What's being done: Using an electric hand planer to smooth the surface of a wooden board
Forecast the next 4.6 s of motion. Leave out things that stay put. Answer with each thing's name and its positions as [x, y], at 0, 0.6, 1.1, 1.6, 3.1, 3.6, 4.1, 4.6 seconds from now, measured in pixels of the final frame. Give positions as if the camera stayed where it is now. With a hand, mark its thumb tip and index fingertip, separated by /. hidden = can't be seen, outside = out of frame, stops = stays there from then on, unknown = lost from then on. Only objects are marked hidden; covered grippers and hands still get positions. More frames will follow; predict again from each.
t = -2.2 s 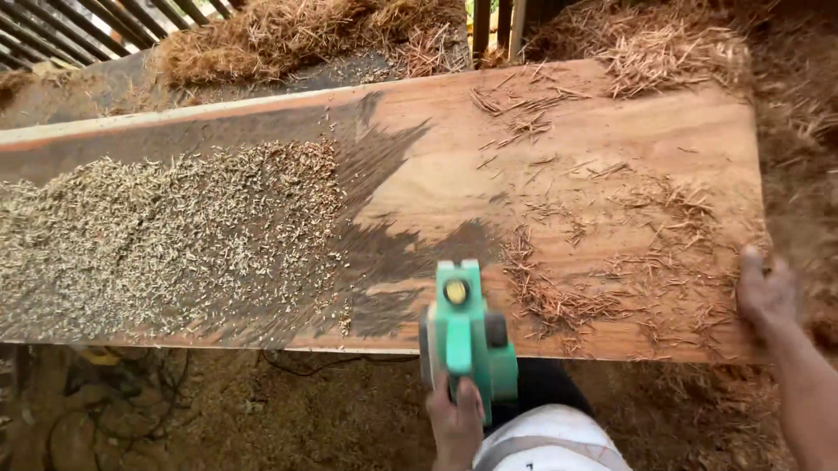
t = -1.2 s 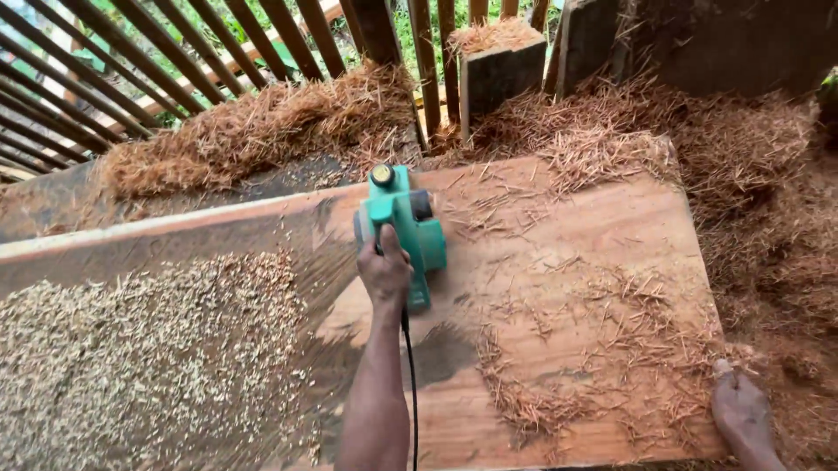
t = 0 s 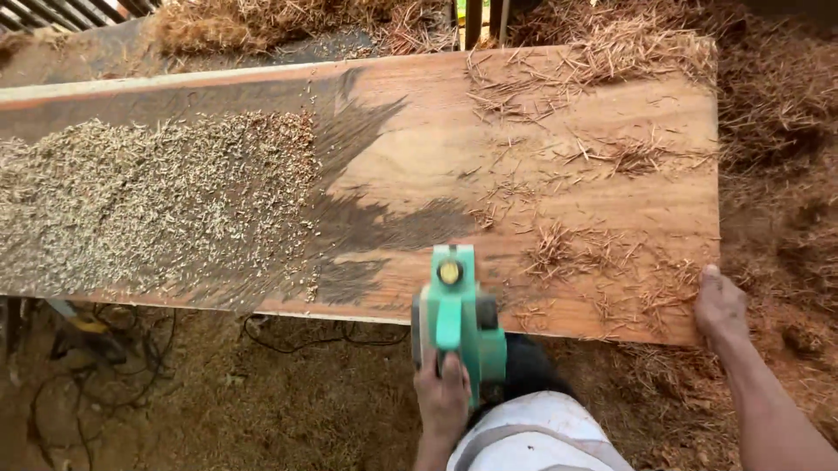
green electric hand planer: [457, 322] [451, 230] [444, 89] [438, 35] [470, 191] [457, 59] [446, 94] [431, 306]
left hand: [451, 354]/[460, 372] [445, 246]/[455, 267] [433, 81]/[443, 116] [426, 13]/[434, 48] [473, 198]/[478, 212] [457, 42]/[464, 82] [442, 82]/[450, 115] [426, 336]/[438, 353]
right hand: [710, 264]/[705, 287] [712, 268]/[703, 301] [711, 284]/[703, 288] [716, 280]/[697, 303] [718, 266]/[705, 297] [722, 277]/[705, 290] [723, 274]/[712, 302] [714, 260]/[701, 292]

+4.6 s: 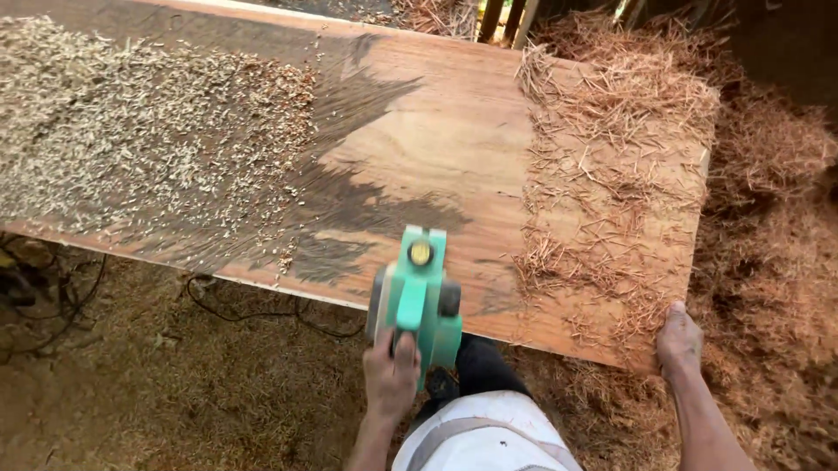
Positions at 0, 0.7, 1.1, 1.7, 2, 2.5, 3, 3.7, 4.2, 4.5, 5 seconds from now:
green electric hand planer: [416, 305] [423, 205] [436, 99] outside [435, 84] [462, 306] [502, 230] outside [442, 131] [369, 264] [342, 206]
left hand: [408, 337]/[415, 354] [415, 222]/[423, 250] [429, 94]/[435, 133] outside/[441, 24] [429, 72]/[435, 108] [465, 339]/[468, 339] [511, 247]/[500, 255] outside/[511, 20] [447, 150]/[431, 150] [371, 299]/[356, 300] [342, 232]/[331, 228]
right hand: [680, 299]/[663, 326] [676, 308]/[671, 324] [674, 322]/[665, 334] [681, 322]/[674, 344] [677, 311]/[667, 341] [679, 294]/[664, 324] [678, 297]/[657, 321] [679, 309]/[661, 320] [577, 207]/[597, 189] [464, 164]/[480, 126] [434, 203]/[458, 120]

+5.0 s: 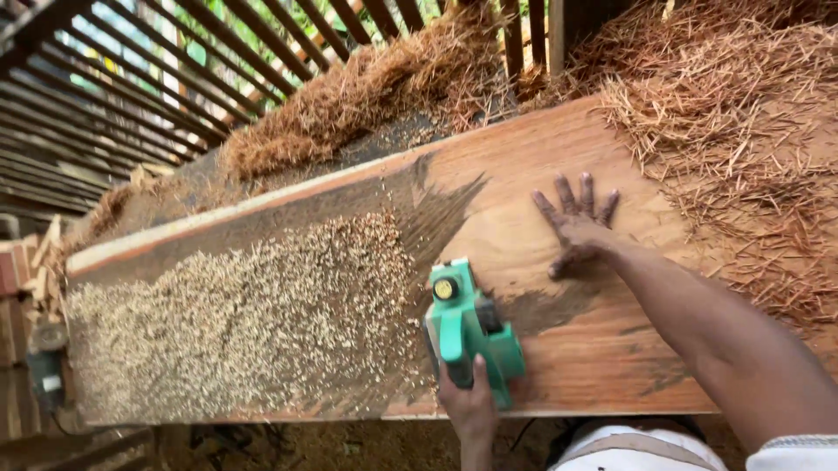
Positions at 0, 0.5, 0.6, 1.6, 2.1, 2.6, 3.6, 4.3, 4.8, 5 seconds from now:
green electric hand planer: [466, 330] [430, 186] [423, 161] [497, 420] [459, 262] [428, 143] [460, 444] [387, 209] [400, 243] [433, 338]
left hand: [477, 358]/[464, 353] [429, 185]/[420, 188] [422, 153]/[412, 157] [515, 460]/[489, 456] [468, 283]/[459, 284] [433, 144]/[424, 143] outside [386, 213]/[382, 217] [404, 252]/[388, 245] [439, 365]/[428, 353]
right hand: [549, 284]/[537, 194] [541, 273]/[537, 192] [544, 272]/[544, 190] [540, 268]/[531, 182] [542, 271]/[535, 209] [540, 265]/[555, 198] [558, 244]/[576, 236] [557, 259]/[557, 235] [549, 267]/[559, 213] [545, 266]/[562, 209]

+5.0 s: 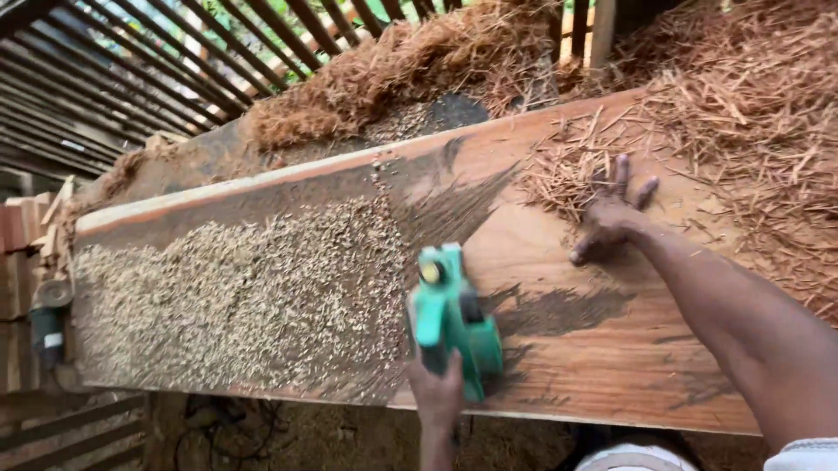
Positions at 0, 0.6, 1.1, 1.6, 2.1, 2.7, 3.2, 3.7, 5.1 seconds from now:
green electric hand planer: [450, 321] [453, 287] [431, 141] [456, 253] [484, 418] [452, 216] [442, 137] [475, 334] [441, 139]
left hand: [456, 348]/[444, 336] [463, 314]/[454, 306] [427, 137]/[421, 132] [462, 269]/[447, 252] [496, 421]/[484, 419] [455, 230]/[451, 227] [443, 143]/[414, 119] [488, 373]/[476, 353] [442, 145]/[437, 142]
right hand: [569, 259]/[592, 201] [585, 260]/[596, 247] [570, 257]/[592, 247] [568, 251]/[595, 241] [573, 250]/[595, 240] [587, 242]/[586, 240] [569, 248]/[591, 224] [581, 246]/[601, 232] [585, 257]/[603, 252]

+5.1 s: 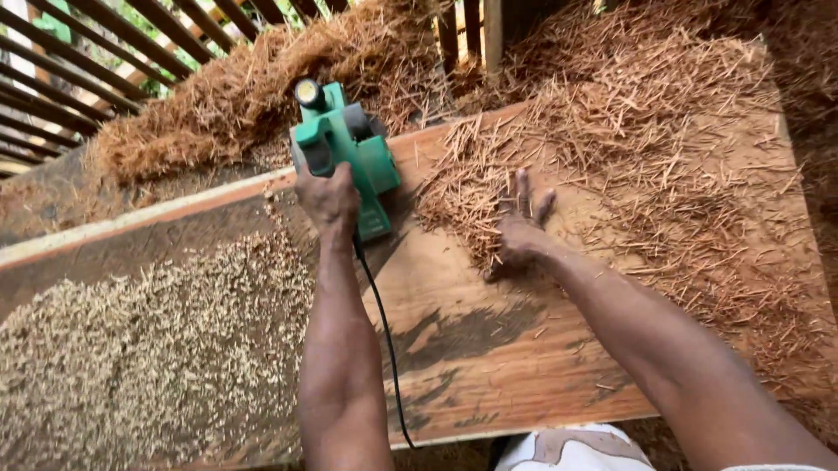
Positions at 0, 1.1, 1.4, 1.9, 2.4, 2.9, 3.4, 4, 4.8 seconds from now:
green electric hand planer: [340, 157] [444, 415] [412, 309] [369, 168] [384, 217] [467, 441] [454, 382] [399, 192] [435, 293]
left hand: [342, 164]/[336, 160] [466, 458]/[459, 470] [428, 344]/[418, 338] [367, 183]/[366, 180] [393, 238]/[372, 212] outside [477, 425]/[468, 433] [403, 211]/[398, 210] [439, 316]/[451, 327]
right hand: [506, 250]/[521, 242] [511, 221]/[522, 221] [508, 241]/[512, 233] [476, 271]/[461, 250] [573, 184]/[586, 137] [598, 213]/[619, 167] stops

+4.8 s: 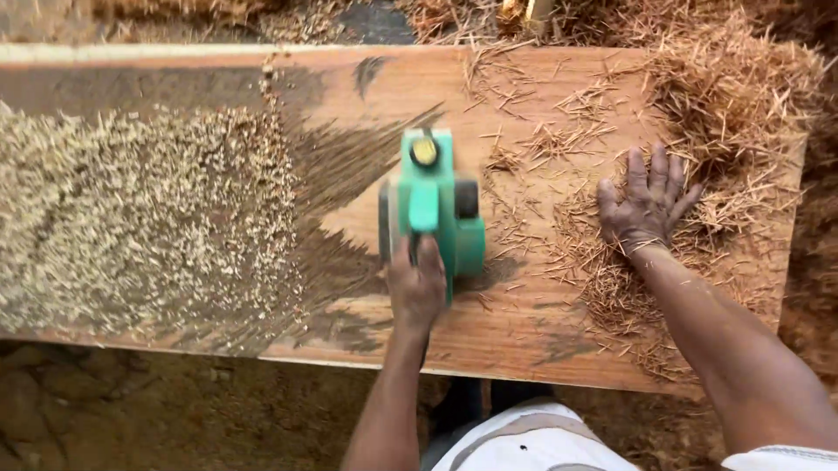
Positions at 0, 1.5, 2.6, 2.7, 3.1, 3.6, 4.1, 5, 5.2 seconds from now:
green electric hand planer: [428, 217] [433, 63] [394, 398] [394, 381] [389, 246] [395, 85] [391, 81] [410, 325] [412, 241]
left hand: [427, 240]/[433, 258] [440, 43]/[440, 86] [385, 464]/[397, 467] [387, 440]/[399, 447] [375, 285]/[388, 305] [368, 79]/[386, 119] [365, 68]/[373, 77] [405, 372]/[417, 387] [406, 269]/[415, 292]
right hand: [603, 187]/[634, 150] [598, 186]/[624, 186] [610, 185]/[633, 193] [606, 188]/[639, 181] [602, 189]/[626, 203] [594, 193]/[633, 191] [595, 196]/[631, 169] [598, 189]/[623, 185] [598, 189]/[619, 198]

